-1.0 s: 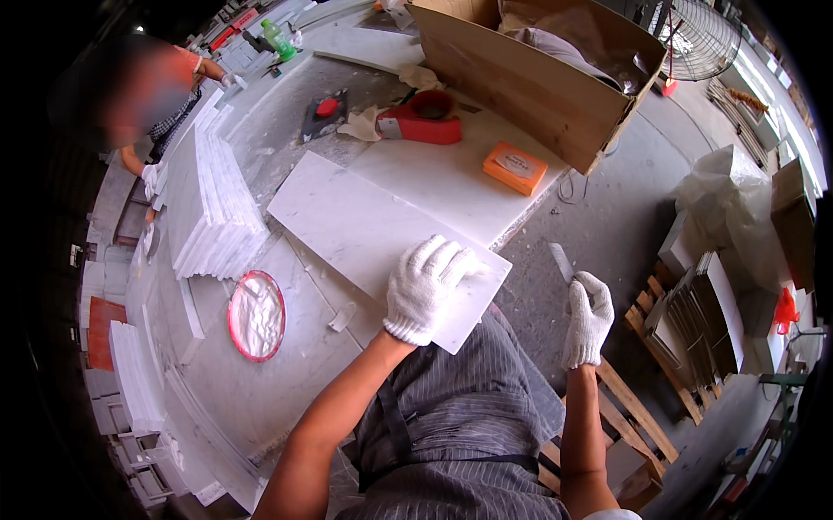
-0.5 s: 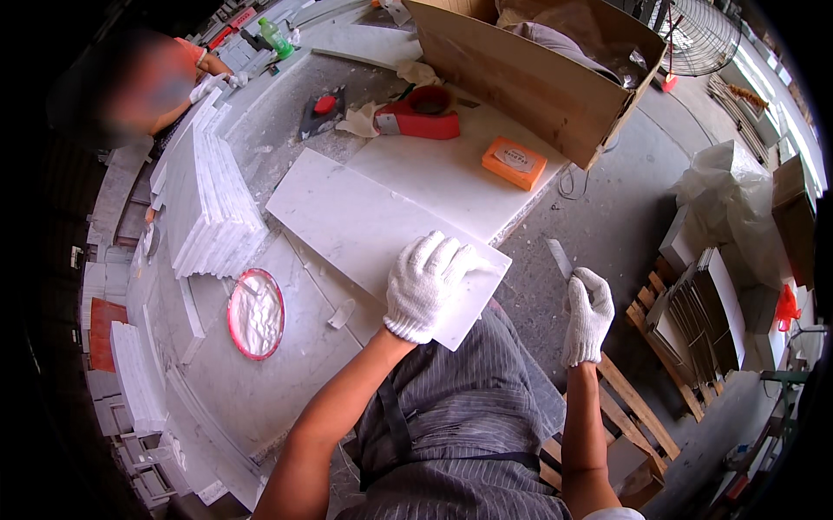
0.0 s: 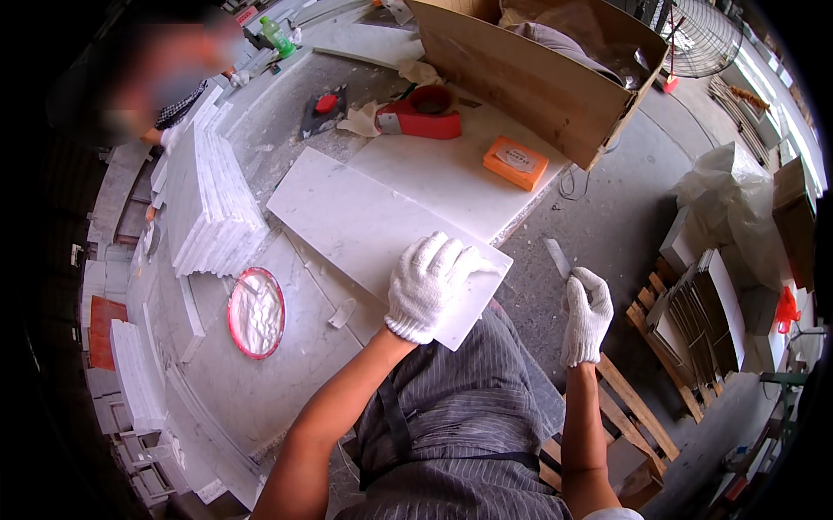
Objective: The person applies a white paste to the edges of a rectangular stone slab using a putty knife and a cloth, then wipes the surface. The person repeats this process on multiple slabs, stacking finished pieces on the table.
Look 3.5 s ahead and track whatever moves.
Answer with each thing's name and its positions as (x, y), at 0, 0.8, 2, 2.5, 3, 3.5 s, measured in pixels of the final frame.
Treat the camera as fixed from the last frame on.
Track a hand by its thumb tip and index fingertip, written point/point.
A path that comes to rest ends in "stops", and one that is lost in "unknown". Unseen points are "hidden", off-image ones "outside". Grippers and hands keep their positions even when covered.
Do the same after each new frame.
small metal putty blade: (558, 257) (572, 255) (391, 321) (394, 324) (427, 250) (455, 186)
small white cloth: (483, 265) (473, 259) (295, 368) (277, 368) stops
left hand: (462, 277)/(473, 254) (459, 272)/(461, 250) (301, 380)/(279, 372) (339, 353)/(311, 330) (409, 199)/(383, 168) (404, 247)/(392, 226)
right hand: (572, 280)/(573, 273) (582, 276)/(585, 265) (398, 339)/(393, 330) (407, 340)/(401, 332) (516, 294)/(514, 294) (478, 205)/(474, 186)

